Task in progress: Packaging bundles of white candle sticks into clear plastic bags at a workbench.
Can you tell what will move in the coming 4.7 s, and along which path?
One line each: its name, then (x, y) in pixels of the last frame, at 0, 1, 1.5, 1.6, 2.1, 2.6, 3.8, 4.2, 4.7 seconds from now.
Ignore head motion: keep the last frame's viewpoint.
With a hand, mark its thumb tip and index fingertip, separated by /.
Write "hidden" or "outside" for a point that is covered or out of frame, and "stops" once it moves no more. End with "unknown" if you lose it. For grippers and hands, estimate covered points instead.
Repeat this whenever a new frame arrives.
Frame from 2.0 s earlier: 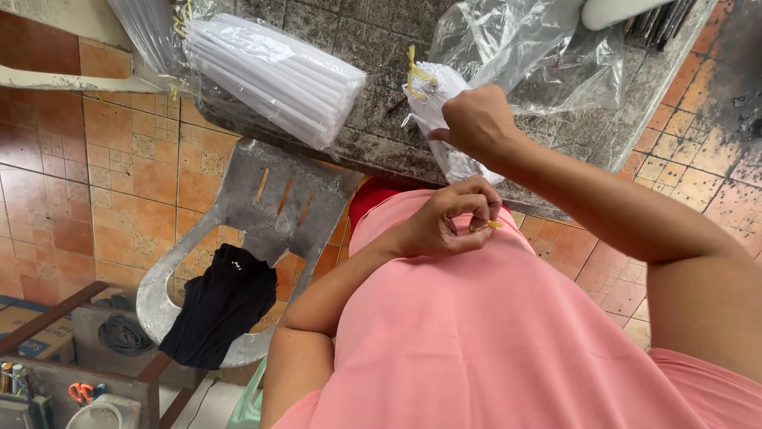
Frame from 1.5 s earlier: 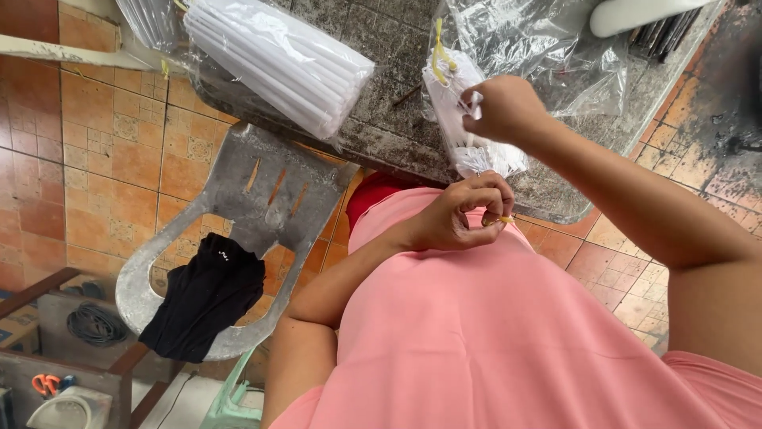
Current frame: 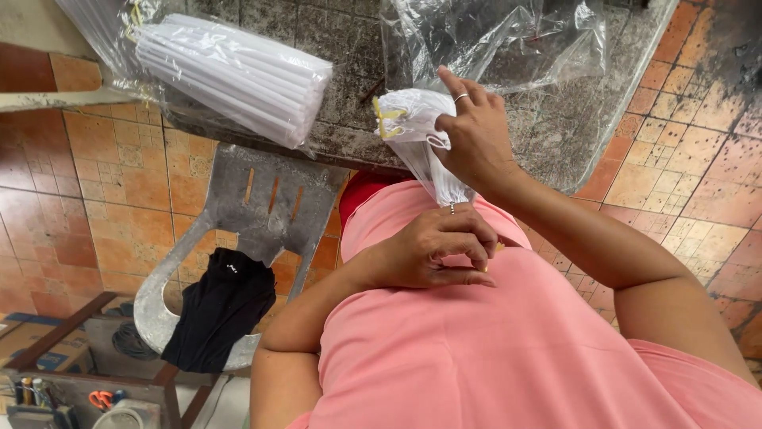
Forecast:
clear plastic bag: (423, 141) (424, 148) (427, 146) (427, 146) (427, 146) (411, 142) (460, 185) (451, 177) (485, 186)
pair of white candles: hidden hidden (474, 74) (477, 56) (482, 28) (479, 36) stops
white candle bundle with short yellow tie: (450, 179) (443, 180) (454, 184) (456, 184) (438, 176) (437, 173) outside (339, 33) (359, 47)
white candle bundle with long yellow loop: (419, 114) (424, 122) (431, 125) (431, 125) (431, 125) (414, 126) (460, 176) (451, 166) (487, 178)
left hand: (491, 280)/(478, 267) (490, 282)/(473, 272) (485, 288)/(473, 274) (482, 282)/(470, 271) (465, 273)/(451, 259) (484, 247)/(467, 238) outside (340, 121)/(326, 123) (488, 201)/(468, 201)
right hand: (433, 143)/(441, 133) (453, 151)/(459, 154) outside/(454, 44) unknown

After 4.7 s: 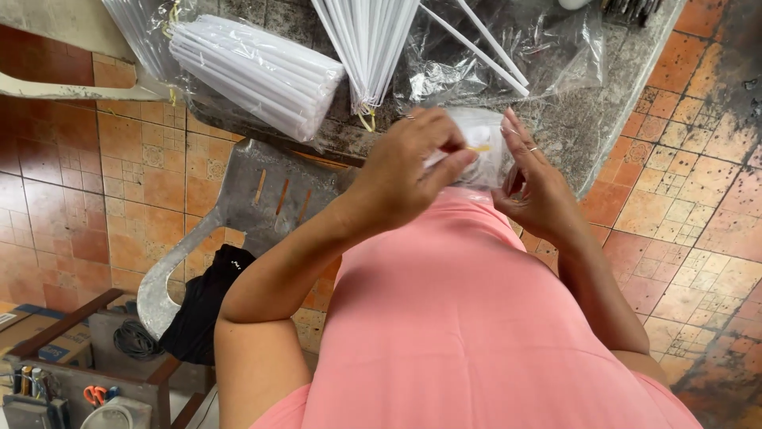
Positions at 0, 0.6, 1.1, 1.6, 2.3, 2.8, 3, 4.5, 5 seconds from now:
clear plastic bag: (479, 155) (501, 183) (432, 139) (452, 141) (456, 148) (454, 121) (451, 127) (466, 154) (459, 131)
white candle bundle with long yellow loop: (479, 143) (464, 133) (453, 126) (462, 131) (485, 130) (487, 114) (487, 120) hidden hidden
small bunch of loose white candles: hidden hidden hidden hidden outside (492, 52) (498, 40) (500, 34) (500, 34)
left hand: (475, 153)/(458, 159) (565, 139)/(557, 145) (571, 146)/(565, 151) (424, 154)/(420, 141) (401, 12)/(378, 27) (453, 38)/(452, 34) (466, 17)/outside unknown
right hand: (499, 191)/(504, 121) (500, 181)/(519, 175) (514, 139)/(513, 133) (486, 154)/(488, 129) (506, 172)/(510, 131) (503, 159)/(506, 123) (502, 159)/(503, 124) (476, 168)/(493, 136) (527, 146)/(523, 136)

